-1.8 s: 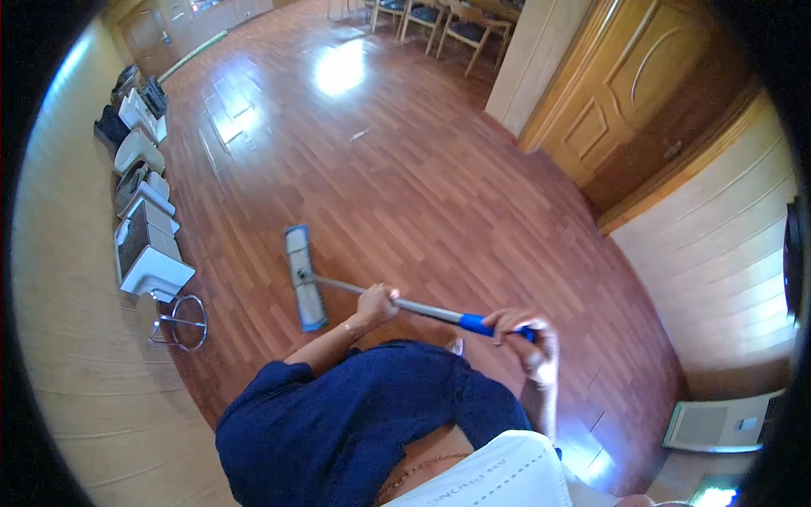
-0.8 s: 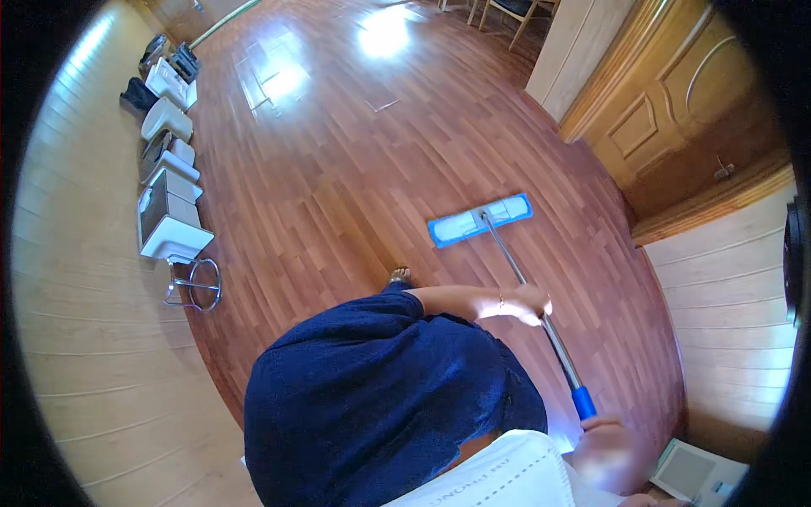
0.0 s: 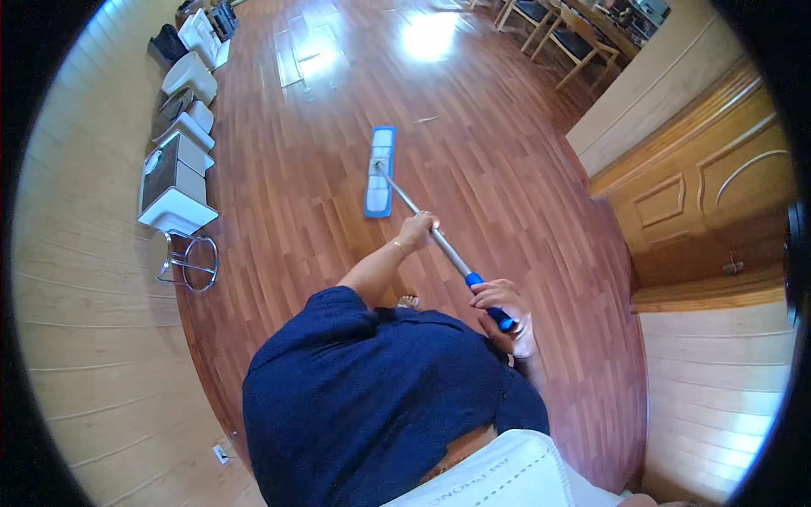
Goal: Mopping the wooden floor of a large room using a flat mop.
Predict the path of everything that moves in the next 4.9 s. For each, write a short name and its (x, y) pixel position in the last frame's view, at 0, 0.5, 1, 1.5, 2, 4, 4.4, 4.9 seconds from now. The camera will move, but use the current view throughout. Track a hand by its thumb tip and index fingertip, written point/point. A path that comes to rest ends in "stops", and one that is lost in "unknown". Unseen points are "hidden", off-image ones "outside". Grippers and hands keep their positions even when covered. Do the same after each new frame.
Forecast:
blue flat mop with metal pole: (413, 208) (373, 253) (417, 253) (473, 243) (445, 220) (485, 383) (485, 288) (481, 276)
left hand: (444, 236)/(435, 234) (403, 257)/(394, 264) (462, 269)/(453, 271) (499, 281)/(504, 269) (457, 292)/(452, 233) (440, 327)/(455, 325) (461, 194)/(471, 176) (443, 306)/(440, 287)
right hand: (482, 312)/(484, 305) (486, 312)/(480, 307) (565, 324)/(554, 317) (506, 359)/(505, 333) (420, 249)/(417, 237) (460, 384)/(459, 394) (471, 309)/(471, 325) (457, 276)/(467, 287)

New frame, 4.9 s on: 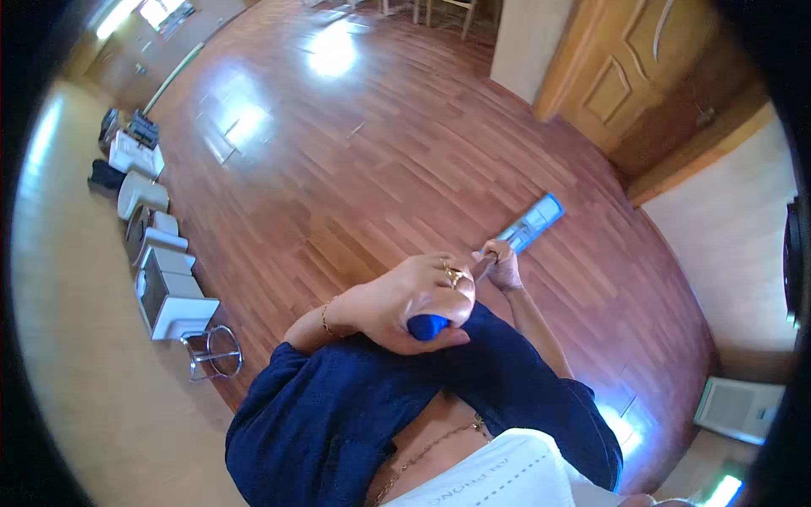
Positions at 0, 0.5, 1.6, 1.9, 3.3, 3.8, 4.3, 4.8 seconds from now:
blue flat mop with metal pole: (492, 257) (474, 228) (393, 208) (343, 198) outside outside outside outside
left hand: (462, 336)/(449, 324) (541, 328)/(528, 327) (38, 296)/(41, 248) (69, 212)/(71, 187) unknown
right hand: (472, 256)/(487, 261) (455, 256)/(460, 249) (342, 247)/(361, 247) (367, 242)/(379, 240) (358, 119)/(383, 125) (340, 29)/(359, 25) (330, 34)/(333, 36) (302, 47)/(309, 49)

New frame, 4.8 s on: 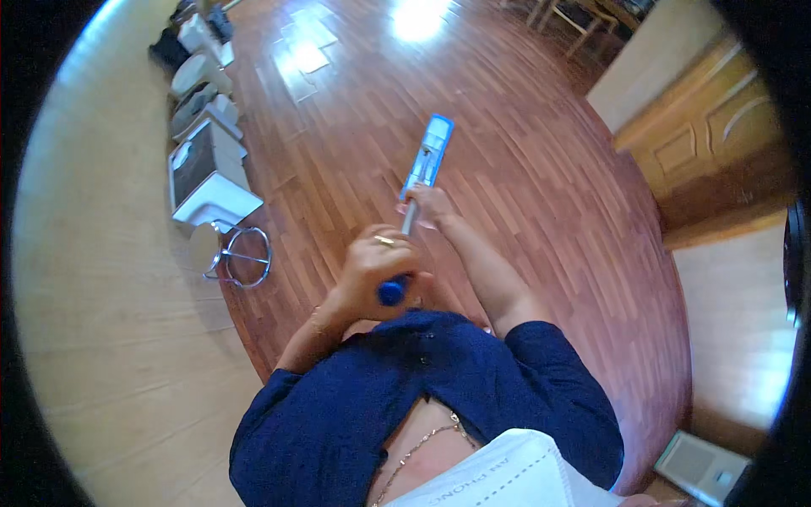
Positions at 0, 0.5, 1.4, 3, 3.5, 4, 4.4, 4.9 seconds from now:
blue flat mop with metal pole: (417, 185) (470, 264) (582, 444) (524, 435) (506, 434) (411, 411) (377, 430) (377, 439)
left hand: (428, 281)/(418, 277) (353, 353)/(342, 342) (568, 454)/(570, 449) (529, 457)/(533, 441) (519, 443)/(520, 432) (468, 383)/(448, 387) (429, 405)/(428, 404) (423, 437)/(418, 432)
right hand: (403, 202)/(408, 202) (413, 263)/(415, 261) (559, 412)/(558, 418) outside outside outside outside outside

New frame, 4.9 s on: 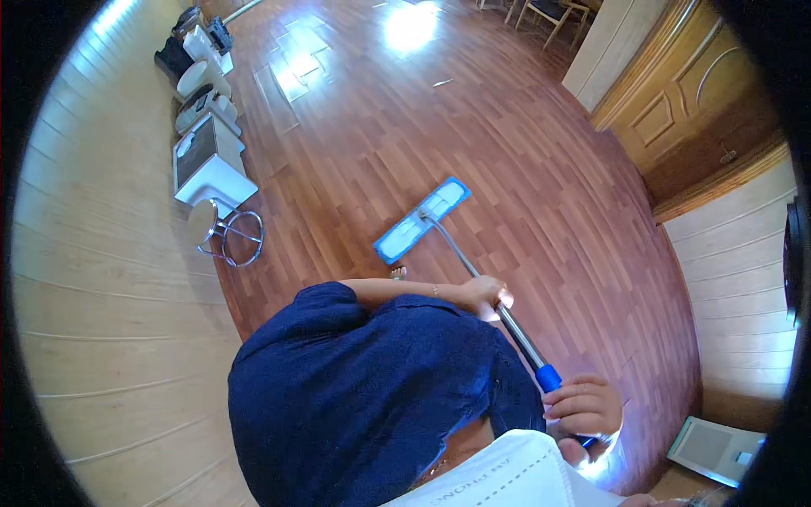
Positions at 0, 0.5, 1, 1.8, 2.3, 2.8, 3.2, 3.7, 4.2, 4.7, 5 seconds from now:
blue flat mop with metal pole: (473, 271) (474, 266) (455, 247) (475, 237) (485, 234) (474, 249) (454, 245) (457, 221) (585, 138) (660, 7) outside
left hand: (507, 310)/(501, 304) (497, 303)/(497, 299) (473, 260)/(471, 260) (482, 240)/(479, 240) (500, 244)/(495, 243) (499, 278)/(497, 269) (494, 282)/(490, 274) (491, 248)/(486, 246) (556, 186)/(552, 187) (651, 46)/(648, 50) (652, 14)/(649, 14)
right hand: (561, 437)/(567, 417) (532, 398)/(534, 392) (494, 332)/(501, 327) (586, 298)/(576, 285) (614, 298)/(611, 294) (597, 380)/(593, 365) (599, 371)/(597, 345) (636, 246)/(619, 235) (715, 120)/(703, 125) unknown

